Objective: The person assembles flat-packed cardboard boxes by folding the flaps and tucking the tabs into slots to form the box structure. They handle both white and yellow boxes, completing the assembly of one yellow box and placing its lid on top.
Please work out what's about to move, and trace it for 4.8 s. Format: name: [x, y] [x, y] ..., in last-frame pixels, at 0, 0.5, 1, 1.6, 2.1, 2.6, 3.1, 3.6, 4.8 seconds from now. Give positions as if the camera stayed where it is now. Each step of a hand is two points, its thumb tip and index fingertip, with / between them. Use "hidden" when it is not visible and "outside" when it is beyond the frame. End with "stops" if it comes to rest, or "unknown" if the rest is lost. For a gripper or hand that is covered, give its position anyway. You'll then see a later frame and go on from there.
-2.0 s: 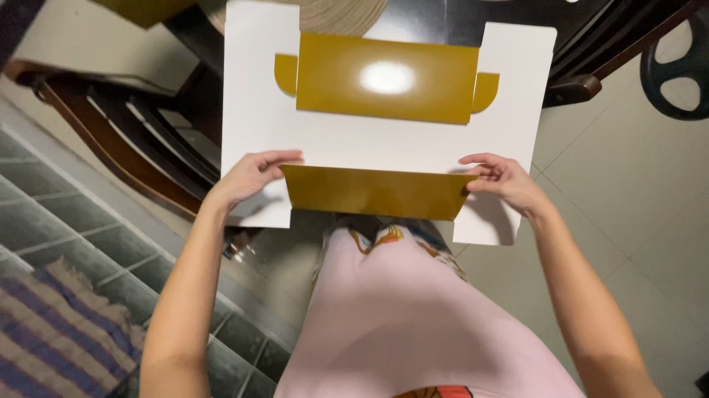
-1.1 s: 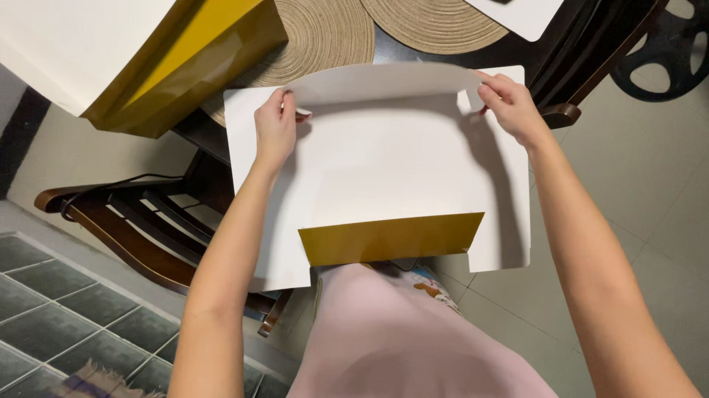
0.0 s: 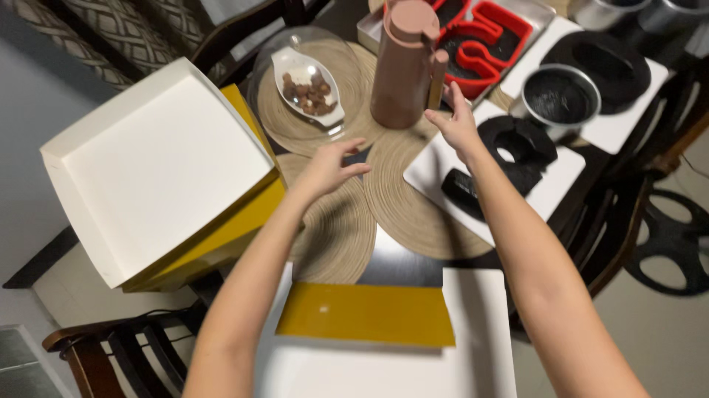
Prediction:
pink thermos jug: [403, 66] [393, 53] [359, 147] outside outside outside outside outside hidden
left hand: [369, 169]/[363, 138] [368, 153]/[364, 134] [355, 218]/[328, 179] outside outside outside outside outside outside
right hand: [429, 113]/[451, 83] [400, 72]/[402, 58] [395, 187]/[390, 163] outside outside outside outside outside outside

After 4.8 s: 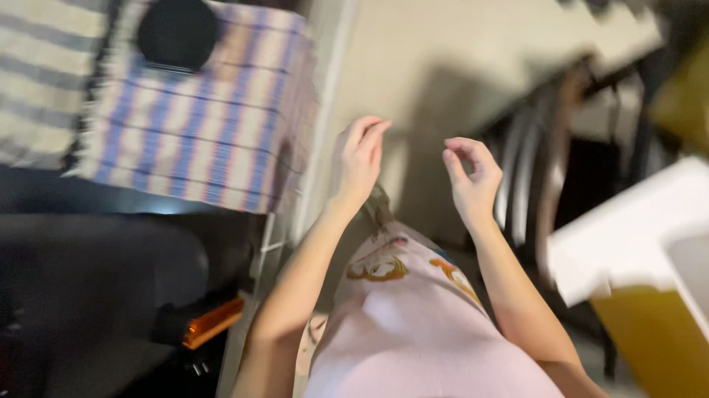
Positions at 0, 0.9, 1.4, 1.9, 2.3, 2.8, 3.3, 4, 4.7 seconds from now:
yellow and white cardboard box: [665, 271] [683, 284] [685, 292] [671, 289] [646, 286] [665, 297] outside [651, 317] [649, 299]
left hand: [377, 139]/[387, 125] [532, 206]/[546, 179] [622, 391]/[672, 396] outside/[636, 394] outside/[607, 391] [628, 393]/[624, 383] outside [706, 328]/outside outside
right hand: [448, 154]/[450, 146] outside outside outside outside outside outside outside [689, 381]/outside

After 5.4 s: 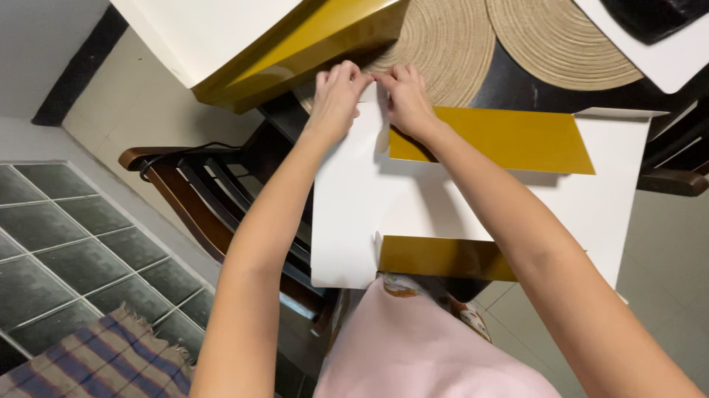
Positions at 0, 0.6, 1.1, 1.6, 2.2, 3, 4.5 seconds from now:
yellow and white cardboard box: [471, 201] [456, 198] [467, 198] [478, 197] [509, 203] [478, 227] [472, 192]
left hand: [349, 110]/[368, 77] [353, 138]/[351, 104] [349, 137]/[333, 99] [339, 256]/[343, 211] [351, 253]/[343, 248] [330, 237]/[318, 203] [516, 239]/[549, 162]
right hand: [394, 104]/[374, 77] [369, 127]/[369, 110] [461, 113]/[453, 103] [480, 103]/[475, 73] [389, 264]/[383, 253] [428, 341]/[419, 323] [622, 230]/[610, 223]

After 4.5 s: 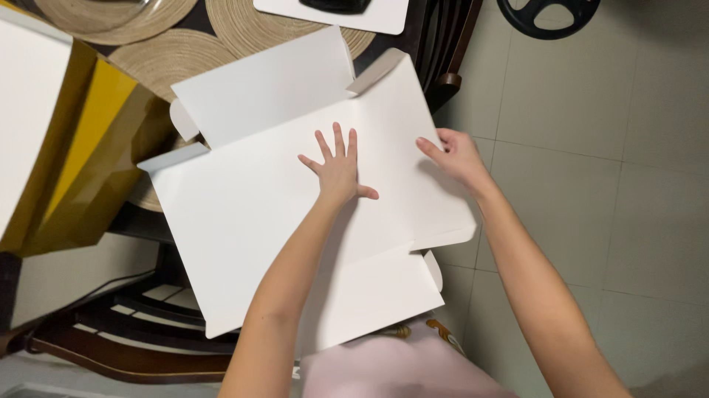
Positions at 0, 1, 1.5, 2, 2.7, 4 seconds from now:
yellow and white cardboard box: [305, 193] [295, 199] [291, 193] [288, 207] [316, 211] [311, 197]
left hand: [377, 202]/[349, 129] [372, 196]/[355, 125] [376, 192]/[346, 122] [233, 235]/[195, 221] [218, 263]/[187, 238] [251, 199]/[231, 179]
right hand: [419, 143]/[423, 141] [365, 139]/[364, 114] [421, 195]/[402, 182] [414, 183]/[416, 146] [271, 241]/[236, 187] [229, 161]/[222, 129]

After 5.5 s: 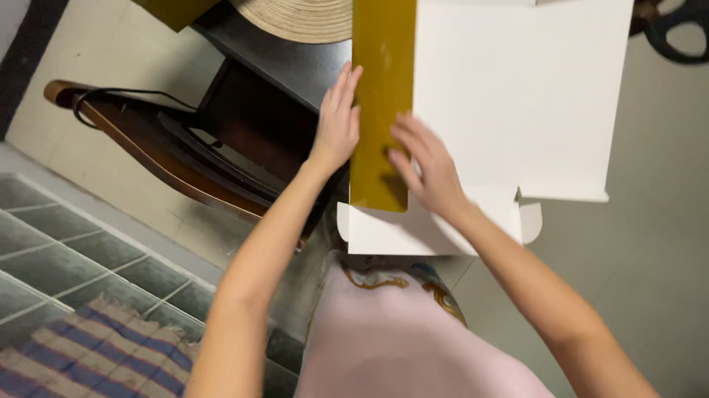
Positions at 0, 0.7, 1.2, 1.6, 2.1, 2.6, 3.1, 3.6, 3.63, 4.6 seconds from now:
yellow and white cardboard box: [460, 99] [476, 143] [679, 304] outside outside outside [701, 322] outside outside outside
left hand: [357, 108]/[356, 66] [380, 202]/[382, 188] outside outside outside outside outside [699, 264]/[682, 259] [703, 274]/[686, 268] outside
right hand: [397, 159]/[399, 135] [436, 262]/[431, 248] outside outside outside outside outside outside outside outside

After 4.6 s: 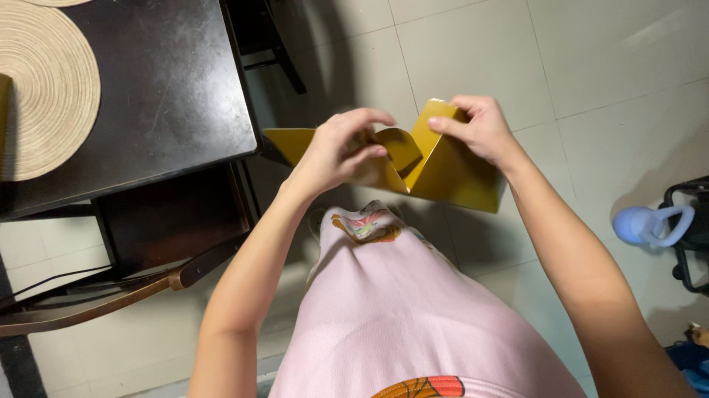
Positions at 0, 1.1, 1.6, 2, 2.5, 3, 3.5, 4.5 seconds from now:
yellow and white cardboard box: [399, 164] [391, 165] [378, 176] [382, 168] [466, 135] [413, 129] [392, 141] [398, 126]
left hand: [388, 153]/[389, 127] [435, 158]/[434, 123] [446, 171]/[425, 92] [439, 180]/[434, 90] [293, 157]/[278, 106] [324, 78]/[323, 75] [366, 93]/[363, 86] [400, 113]/[399, 105]
right hand: [435, 122]/[439, 124] [433, 76]/[443, 110] [427, 80]/[417, 106] [425, 96]/[417, 113] [608, 79]/[610, 123] [492, 115]/[491, 112] [414, 112]/[427, 102] [407, 140]/[410, 110]

